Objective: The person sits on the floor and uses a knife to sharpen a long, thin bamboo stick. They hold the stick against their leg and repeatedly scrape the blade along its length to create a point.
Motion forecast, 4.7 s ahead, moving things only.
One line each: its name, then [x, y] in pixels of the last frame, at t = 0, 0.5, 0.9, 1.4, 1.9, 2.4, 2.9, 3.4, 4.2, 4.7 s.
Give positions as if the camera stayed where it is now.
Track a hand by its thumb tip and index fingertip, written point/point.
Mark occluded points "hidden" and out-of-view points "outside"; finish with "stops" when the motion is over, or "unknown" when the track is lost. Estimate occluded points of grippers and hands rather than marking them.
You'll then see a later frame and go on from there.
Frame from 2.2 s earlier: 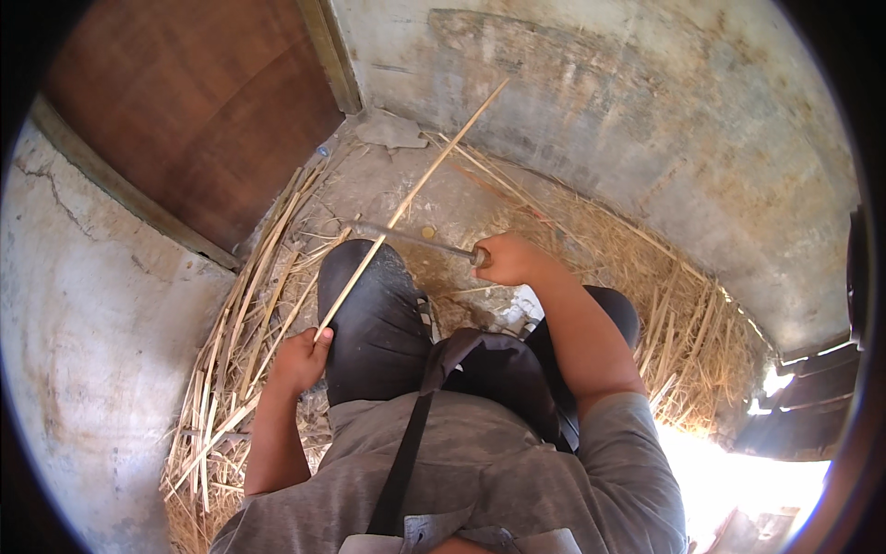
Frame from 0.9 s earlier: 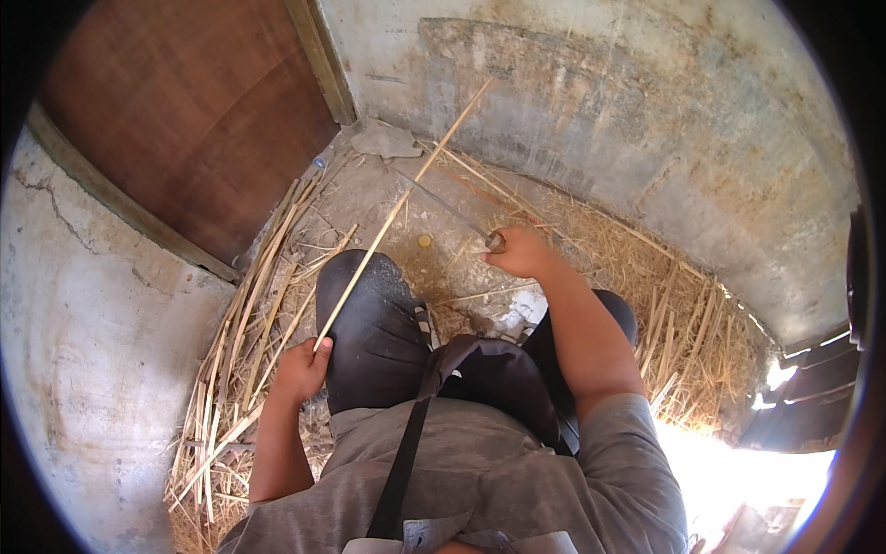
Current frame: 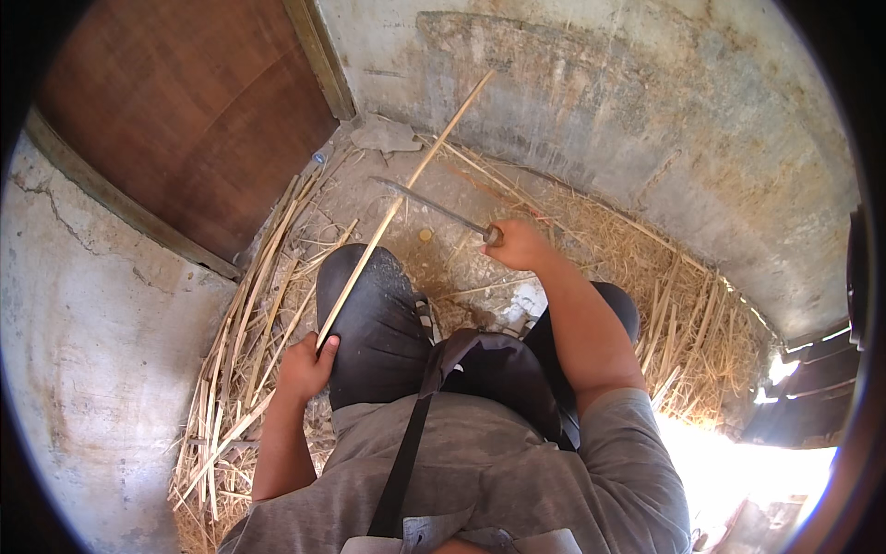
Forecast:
long-bladed knife: [440, 209] [454, 201] [448, 214] [422, 234] [447, 216] [459, 197] [428, 223] [440, 217] [434, 217] [429, 217]

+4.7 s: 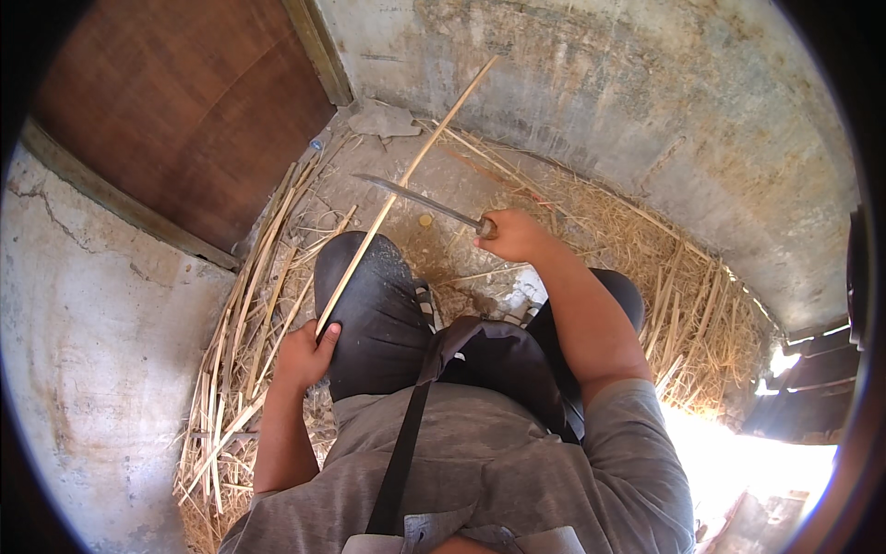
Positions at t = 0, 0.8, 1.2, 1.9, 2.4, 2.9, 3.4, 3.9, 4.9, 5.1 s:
long-bladed knife: [429, 202] [455, 188] [411, 234] [416, 227] [463, 176] [441, 199] [407, 237] [465, 176] [441, 194] [442, 194]
right hand: [478, 244]/[488, 230] [490, 235]/[497, 219] [472, 260]/[478, 243] [471, 257]/[478, 237] [497, 224]/[513, 212] [485, 238]/[496, 221] [466, 265]/[472, 244] [496, 225]/[512, 211] [480, 243]/[490, 225] [486, 239]/[496, 219]

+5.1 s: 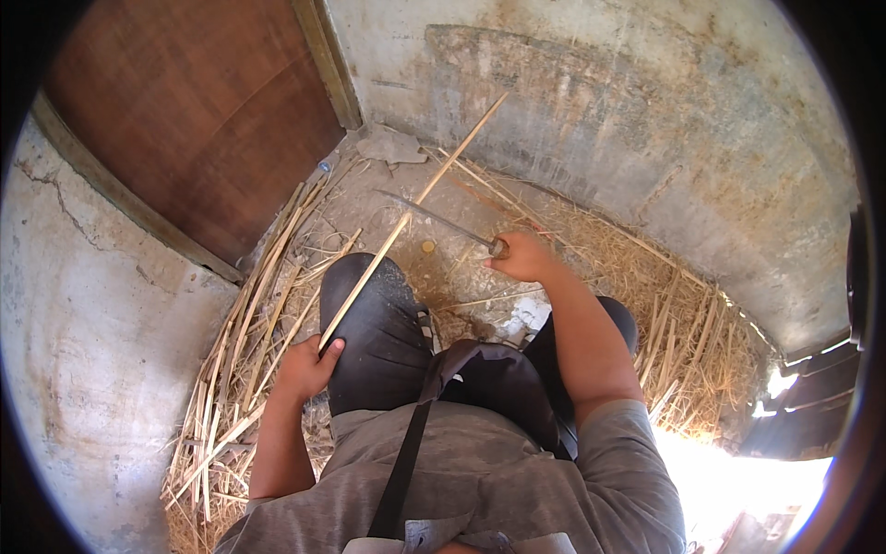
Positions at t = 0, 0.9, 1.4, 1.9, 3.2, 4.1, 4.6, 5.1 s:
long-bladed knife: [446, 222] [444, 228] [455, 213] [423, 244] [417, 252] [451, 222] [417, 251] [449, 213]
right hand: [487, 265]/[497, 247] [483, 271]/[493, 254] [490, 263]/[499, 246] [476, 278]/[483, 261] [471, 279]/[478, 262] [485, 266]/[495, 251] [469, 286]/[477, 269] [484, 266]/[493, 251]

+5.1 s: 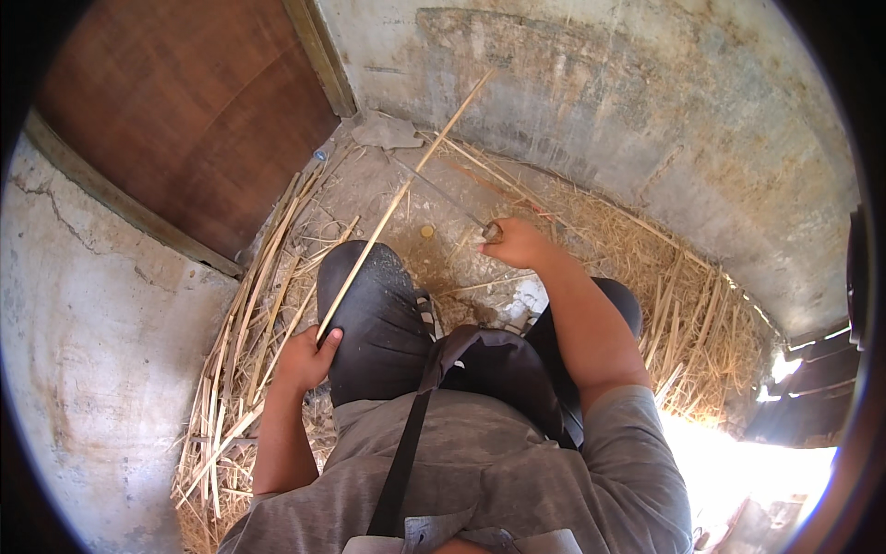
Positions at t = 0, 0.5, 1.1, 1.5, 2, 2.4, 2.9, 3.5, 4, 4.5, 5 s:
long-bladed knife: [446, 197] [439, 208] [448, 202] [425, 227] [411, 245] [464, 189] [459, 193] [418, 237] [424, 230] [440, 210] [464, 187]
right hand: [482, 249]/[492, 234] [483, 251]/[493, 235] [486, 246]/[495, 232] [476, 259]/[483, 241] [469, 269]/[475, 252] [491, 241]/[505, 227] [487, 245]/[500, 229] [471, 262]/[481, 244] [473, 262]/[480, 247] [477, 255]/[488, 240] [492, 240]/[506, 228]

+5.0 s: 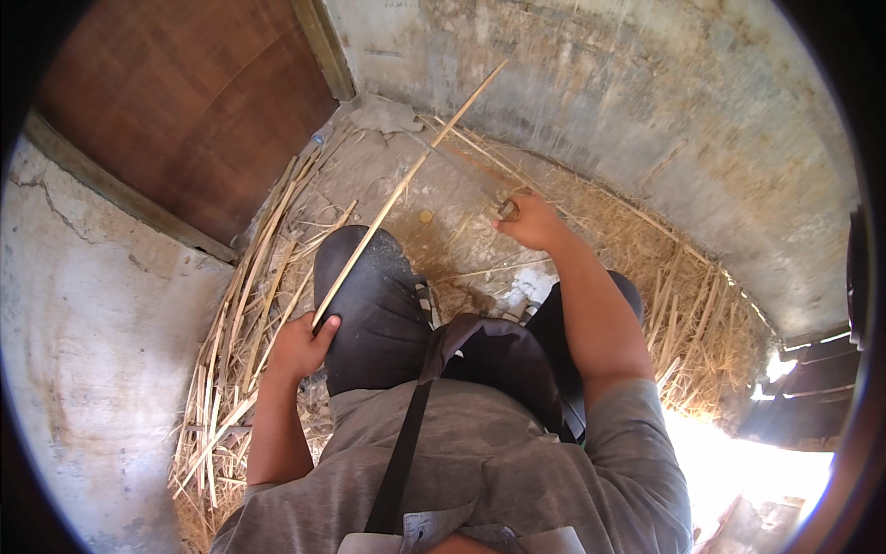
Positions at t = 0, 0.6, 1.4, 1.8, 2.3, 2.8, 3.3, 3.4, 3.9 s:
long-bladed knife: [465, 172] [466, 169] [445, 195] [454, 184] [407, 228] [441, 188] [427, 207] stops
right hand: [494, 227]/[507, 215] [496, 223]/[511, 210] [480, 241]/[493, 225] [486, 232]/[501, 219] [466, 255]/[473, 237] [479, 239]/[487, 221] stops

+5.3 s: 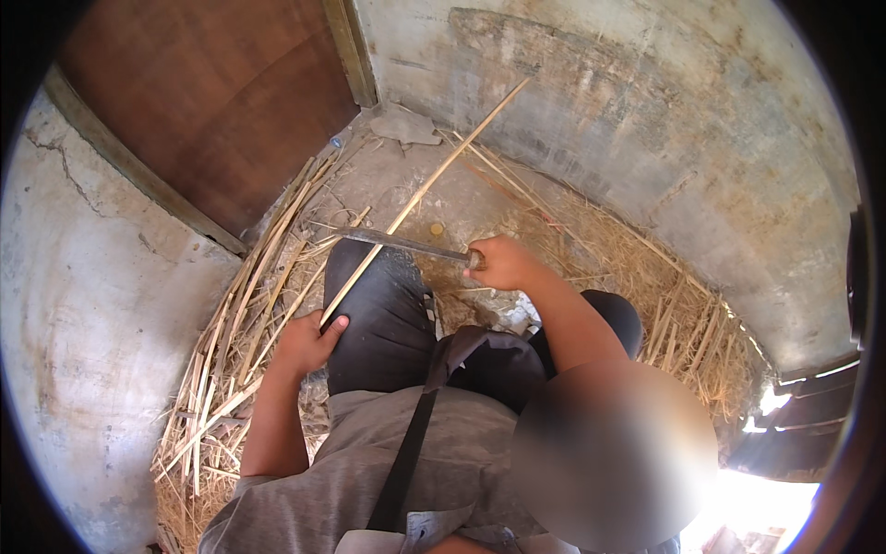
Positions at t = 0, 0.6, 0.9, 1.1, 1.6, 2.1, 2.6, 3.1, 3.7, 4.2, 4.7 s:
long-bladed knife: [413, 245] [432, 232] [460, 211] [473, 194] [463, 203] [438, 219] [440, 217] [438, 218] [436, 216] [435, 217] [434, 226]
right hand: [470, 273]/[478, 257] [477, 268]/[487, 251] [490, 253]/[503, 240] [498, 247]/[512, 236] [498, 250]/[508, 232] [483, 262]/[493, 246] stops

